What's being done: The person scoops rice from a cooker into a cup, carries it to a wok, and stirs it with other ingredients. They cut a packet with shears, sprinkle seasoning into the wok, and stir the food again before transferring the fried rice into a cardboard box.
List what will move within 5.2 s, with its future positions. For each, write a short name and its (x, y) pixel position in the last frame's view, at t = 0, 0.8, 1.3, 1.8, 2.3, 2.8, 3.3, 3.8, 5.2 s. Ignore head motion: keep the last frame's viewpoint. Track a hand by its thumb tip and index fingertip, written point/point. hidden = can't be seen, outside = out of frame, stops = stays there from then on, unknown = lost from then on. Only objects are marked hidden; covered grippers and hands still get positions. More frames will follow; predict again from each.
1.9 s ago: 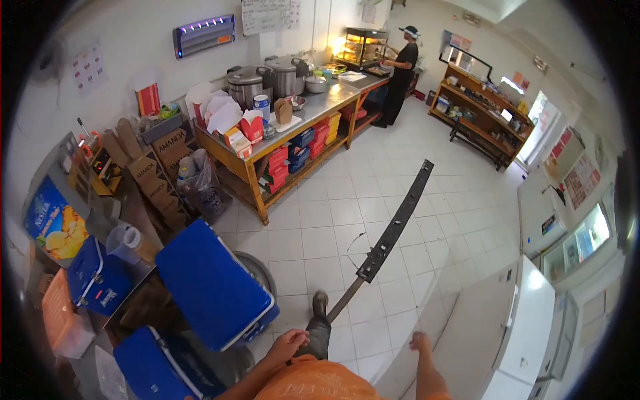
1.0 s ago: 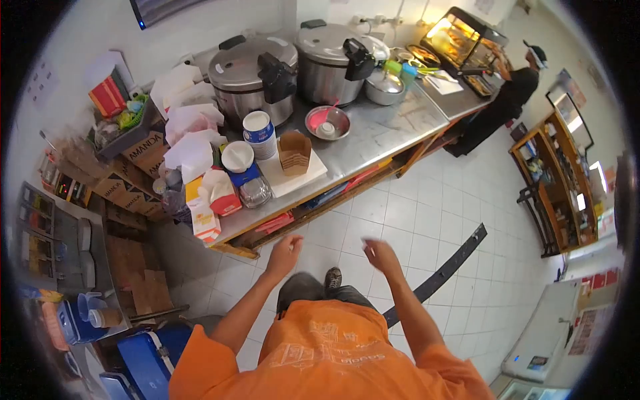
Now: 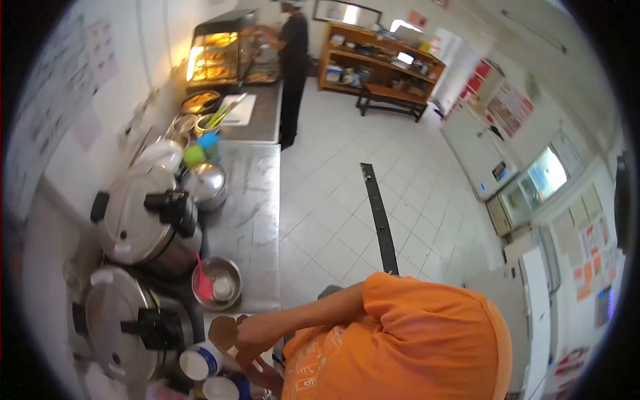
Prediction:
brown cardboard takeout box: (228, 336) (499, 342) (520, 387) outside hidden hidden hidden hidden hidden
left hand: (263, 357)/(251, 355) (498, 347)/(506, 328) (526, 386)/(523, 387) unknown
right hand: (254, 353)/(256, 348) (495, 358)/(507, 347) (524, 393)/(529, 389) unknown

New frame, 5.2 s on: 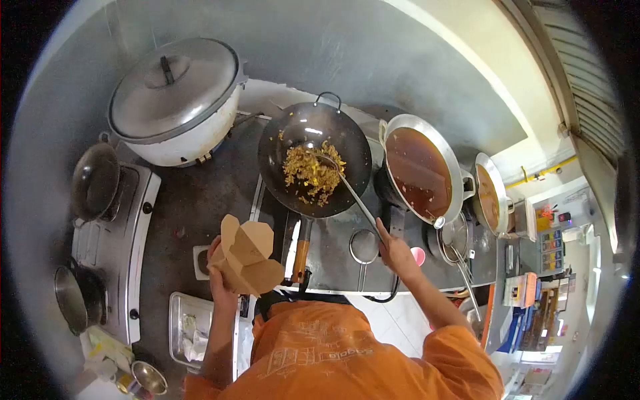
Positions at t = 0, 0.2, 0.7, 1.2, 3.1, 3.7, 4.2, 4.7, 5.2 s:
brown cardboard takeout box: (245, 260) (245, 247) (245, 246) (233, 260) (241, 277) (241, 262) (263, 213) (301, 163) (332, 142)
long metal wok spatula: (355, 197) (353, 194) (385, 153) (354, 123) (341, 191) (328, 206) (332, 193) (370, 200) (390, 186)
fried rice: (313, 172) (313, 170) (310, 168) (305, 169) (293, 171) (303, 155) (306, 147) (328, 143) (322, 137)
left hand: (210, 272)/(218, 243) (209, 252)/(222, 230) (209, 249)/(225, 228) (196, 269)/(210, 247) (204, 287)/(216, 266) (201, 268)/(216, 249) (224, 211)/(245, 202) (276, 149)/(295, 153) (302, 134)/(325, 138)
right hand: (381, 245)/(381, 220) (376, 247)/(377, 221) (435, 176)/(432, 164) (390, 118)/(387, 115) (384, 206)/(378, 200) (347, 240)/(342, 234) (349, 236)/(346, 237) (407, 262)/(400, 253) (418, 260)/(425, 239)

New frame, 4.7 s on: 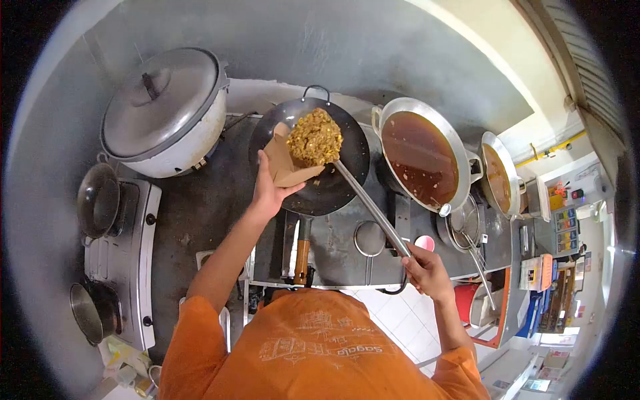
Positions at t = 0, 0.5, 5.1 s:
brown cardboard takeout box: (288, 162) (319, 137) (243, 268)
long metal wok spatula: (362, 195) (382, 178) (320, 178)
fried rice: (315, 138) (317, 131) (245, 271)
left hand: (259, 152)/(282, 153) (286, 133)/(312, 133) (216, 273)/(239, 257)
right hand: (404, 259)/(398, 249) (417, 256)/(424, 234) (348, 224)/(351, 235)

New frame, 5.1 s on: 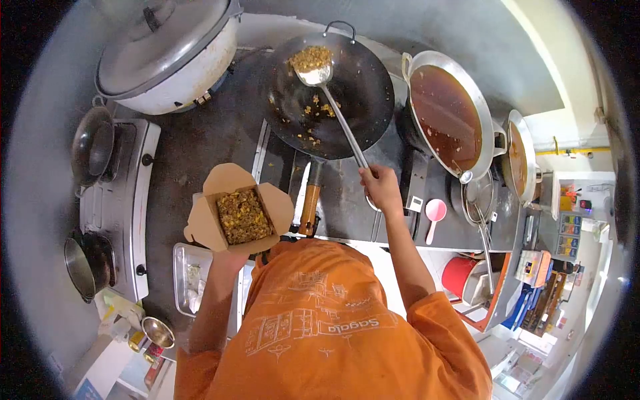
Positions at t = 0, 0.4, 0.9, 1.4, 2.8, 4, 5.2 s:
brown cardboard takeout box: (241, 213) (250, 193) (300, 95) (323, 66) (267, 98) (223, 256) (240, 265)
long metal wok spatula: (339, 118) (349, 126) (392, 135) (423, 127) (415, 114) (359, 54) (392, 48)
fried rice: (243, 216) (252, 199) (308, 84) (324, 66) (269, 102) (223, 256) (241, 265)
left hand: (210, 218)/(237, 200) (218, 193)/(248, 178) (257, 96)/(282, 93) (283, 68)/(311, 63) (230, 106)/(265, 90) (209, 254)/(226, 228) (222, 259)/(238, 232)
right hand: (365, 173)/(367, 186) (374, 177)/(377, 190) (438, 230)/(445, 220) (461, 239)/(475, 223) (461, 226)/(471, 208) (431, 59)/(419, 50) (441, 27)/(428, 23)

